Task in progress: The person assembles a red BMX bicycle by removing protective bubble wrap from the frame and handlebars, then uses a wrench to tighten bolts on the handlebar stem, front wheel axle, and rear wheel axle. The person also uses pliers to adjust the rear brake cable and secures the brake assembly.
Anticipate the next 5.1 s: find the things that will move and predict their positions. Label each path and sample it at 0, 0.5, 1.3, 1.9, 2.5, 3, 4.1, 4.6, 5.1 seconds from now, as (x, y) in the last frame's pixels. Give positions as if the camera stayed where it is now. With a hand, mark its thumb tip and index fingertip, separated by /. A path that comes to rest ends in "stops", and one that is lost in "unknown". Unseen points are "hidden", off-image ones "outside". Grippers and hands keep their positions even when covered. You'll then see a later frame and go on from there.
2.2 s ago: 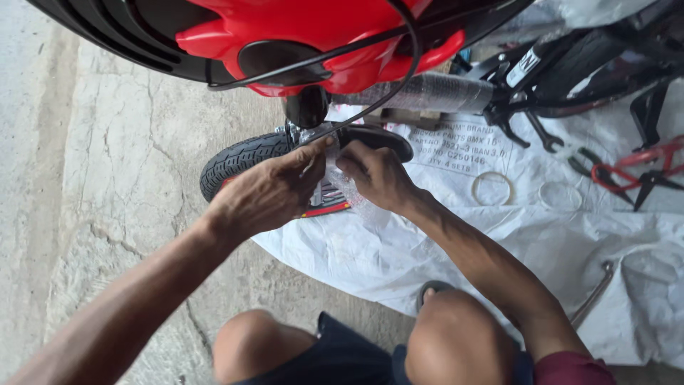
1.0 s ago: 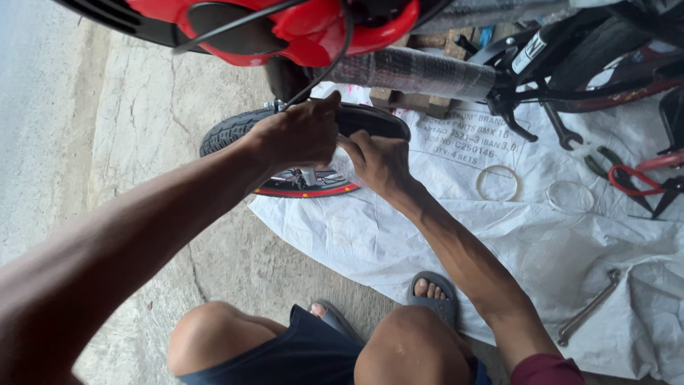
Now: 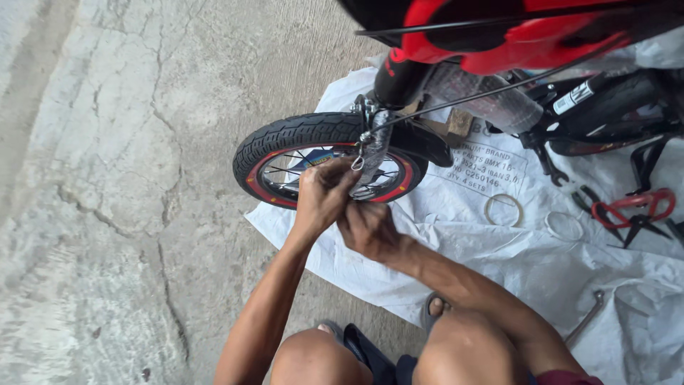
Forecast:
bubble wrap strip: (371, 155) (367, 166) (371, 163) (356, 159) (383, 177) (369, 161) (363, 162) (372, 160) (362, 158)
left hand: (358, 170)/(356, 162) (339, 170)/(334, 174) (377, 192)/(362, 164) (366, 199)/(344, 155) (375, 172)/(366, 175) (382, 218)/(388, 205) (365, 201)/(354, 180) (373, 192)/(360, 170) (376, 182)/(356, 172)
right hand: (341, 213)/(347, 213) (393, 167)/(369, 157) (382, 178)/(381, 164) (369, 182)/(374, 178) (388, 169)/(389, 169) (390, 202)/(391, 190) (375, 176)/(361, 163) (376, 189)/(382, 167) (368, 193)/(370, 183)

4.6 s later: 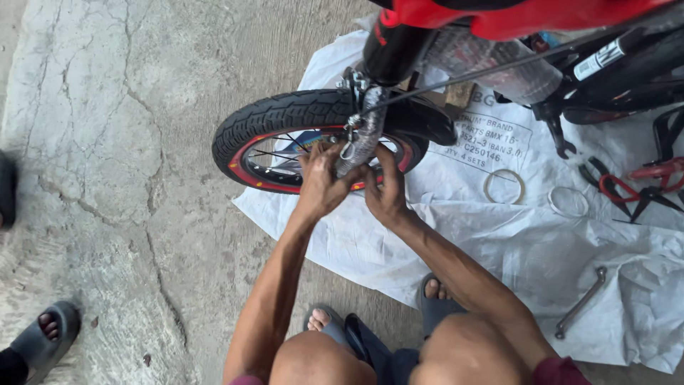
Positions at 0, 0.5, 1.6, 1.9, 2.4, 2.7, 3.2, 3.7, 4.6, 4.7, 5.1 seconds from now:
clear tape roll: (568, 203) (568, 203) (568, 203) (568, 203) (568, 203) (568, 203) (568, 203) (568, 203) (568, 206) (568, 204) (516, 200)
bubble wrap strip: (363, 137) (352, 136) (351, 141) (358, 141) (365, 141) (361, 136) (360, 140) (378, 145) (333, 150) (332, 149) (344, 148)
left hand: (365, 173)/(351, 149) (367, 163)/(345, 152) (316, 168)/(321, 156) (328, 167)/(332, 156) (357, 176)/(343, 153) (353, 177)/(341, 143) (354, 180)/(346, 156) (359, 202)/(346, 169) (330, 192)/(326, 175) (328, 191)/(323, 175) (334, 187)/(330, 174)
right hand: (369, 169)/(374, 145) (360, 174)/(361, 164) (359, 181)/(360, 162) (358, 167)/(353, 159) (362, 170)/(358, 164) (365, 173)/(362, 162) (370, 176)/(364, 171) (358, 191)/(364, 197) (548, 215)/(564, 201) (540, 207)/(563, 193) (525, 212)/(533, 188)

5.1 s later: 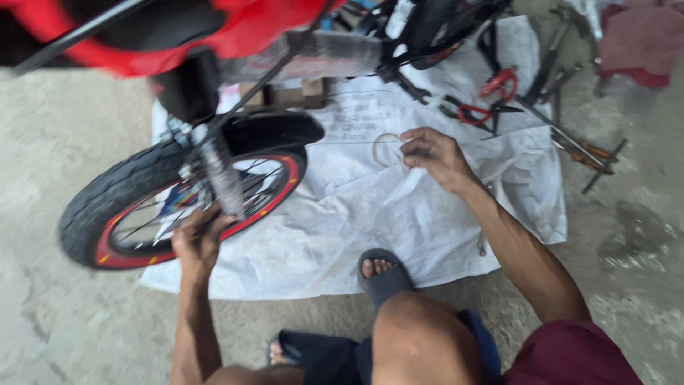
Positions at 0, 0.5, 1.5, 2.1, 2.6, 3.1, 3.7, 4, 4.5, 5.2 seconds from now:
clear tape roll: (395, 156) (299, 207) (327, 213) (340, 230) (293, 236) (274, 211) (256, 239) (274, 229) (264, 248) (243, 225)
bubble wrap strip: (222, 176) (250, 161) (254, 164) (252, 163) (253, 161) (248, 165) (239, 171) (247, 163) (254, 161) (267, 157)
left hand: (231, 218)/(221, 208) (249, 210)/(233, 199) (248, 212)/(231, 216) (247, 212)/(230, 214) (247, 209)/(229, 203) (240, 215)/(237, 192) (235, 216)/(233, 201) (240, 212)/(235, 198) (242, 208)/(232, 194) (235, 217)/(235, 206)
right hand: (409, 163)/(406, 140) (334, 194)/(325, 174) (330, 238)/(332, 239) (331, 232)/(339, 226) (302, 234)/(291, 219) (271, 203)/(268, 204) (249, 196)/(253, 186) (290, 216)/(285, 205) (264, 226)/(254, 233) (246, 207)/(235, 227)

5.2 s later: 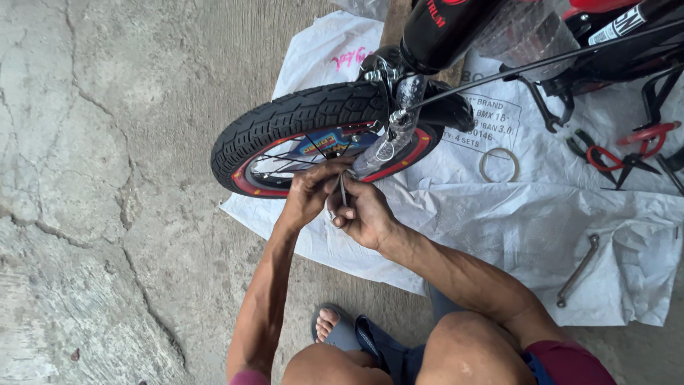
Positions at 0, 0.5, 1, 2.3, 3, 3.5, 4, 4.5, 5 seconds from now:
clear tape roll: (342, 190) hidden hidden hidden hidden hidden hidden (384, 156) (396, 187)
bubble wrap strip: (392, 134) (392, 133) (374, 129) (364, 128) (366, 131) (367, 132) (362, 131) (353, 132) (352, 131)
left hand: (338, 181)/(345, 170) (332, 173)/(342, 157) (335, 162)/(339, 154) (337, 159)/(339, 147) (336, 158)/(339, 146) (338, 159)/(343, 146) (330, 165)/(341, 146) (355, 174)/(339, 151) (353, 173)/(346, 160)
right hand: (350, 174)/(335, 190) (345, 170)/(336, 184) (329, 185)/(323, 181) (348, 142)/(346, 147) (356, 148)/(346, 144) (360, 150)/(363, 142) (394, 138)/(388, 150) (398, 131)/(395, 147) (402, 164)/(400, 173)

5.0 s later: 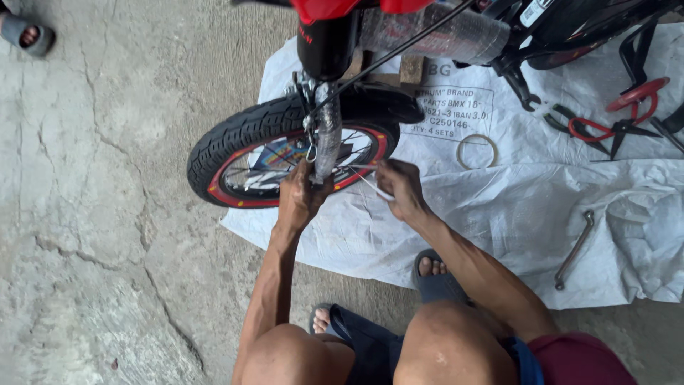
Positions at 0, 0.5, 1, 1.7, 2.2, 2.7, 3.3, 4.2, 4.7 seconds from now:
clear tape roll: (376, 184) (329, 234) (322, 211) hidden hidden (323, 163) (333, 148) (342, 149) (335, 144)
bubble wrap strip: (327, 137) (334, 136) (334, 141) (342, 136) (305, 109) (303, 96) (316, 100) (319, 113) (313, 102)
bicycle front wheel with red rim: (292, 152) (292, 152) (292, 152) (292, 152) (298, 133) (288, 130) stops
left hand: (329, 175)/(320, 165) (304, 183)/(304, 180) (303, 175)/(308, 174) (256, 273)/(263, 259) (264, 107)/(261, 108) (297, 131)/(308, 121) (302, 129)/(306, 120) (322, 133)/(301, 121) (319, 118)/(287, 108)
right hand: (379, 161)/(378, 170) (330, 214)/(322, 225) (319, 201)/(322, 193) (318, 179)/(334, 155) (355, 135)/(370, 88) (326, 186)/(319, 153) (332, 162)/(333, 131) (333, 145)/(326, 122) (330, 156)/(329, 105)

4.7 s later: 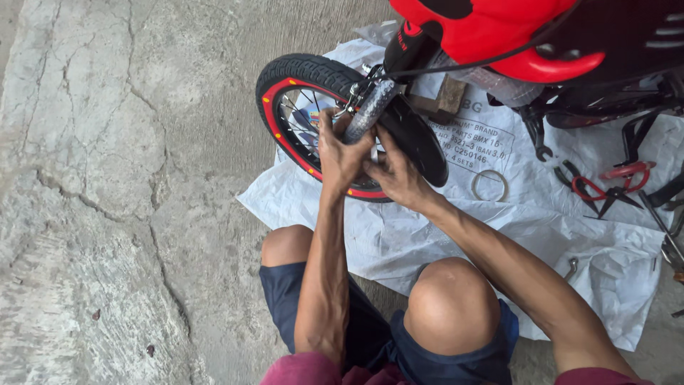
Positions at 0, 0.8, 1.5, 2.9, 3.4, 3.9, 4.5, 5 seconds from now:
clear tape roll: (375, 153) (379, 148) hidden (334, 115) (336, 117) (365, 135) (409, 162) hidden
bubble wrap strip: (368, 112) (373, 115) (394, 118) (367, 149) (371, 143) (412, 102) (377, 129) (377, 129)
left hand: (372, 128)/(344, 112) (349, 119)/(344, 116) (370, 127)/(351, 134) (386, 135)/(358, 119) (389, 134)/(376, 131) (383, 139)/(366, 129) (421, 169)/(426, 172) (386, 168)/(371, 156)
right hand: (368, 163)/(378, 118) (371, 150)/(379, 123) (384, 145)/(383, 129) (343, 113)/(350, 104) (344, 98)/(348, 93) (312, 118)/(334, 121) (421, 169)/(427, 134) (388, 137)/(388, 137)

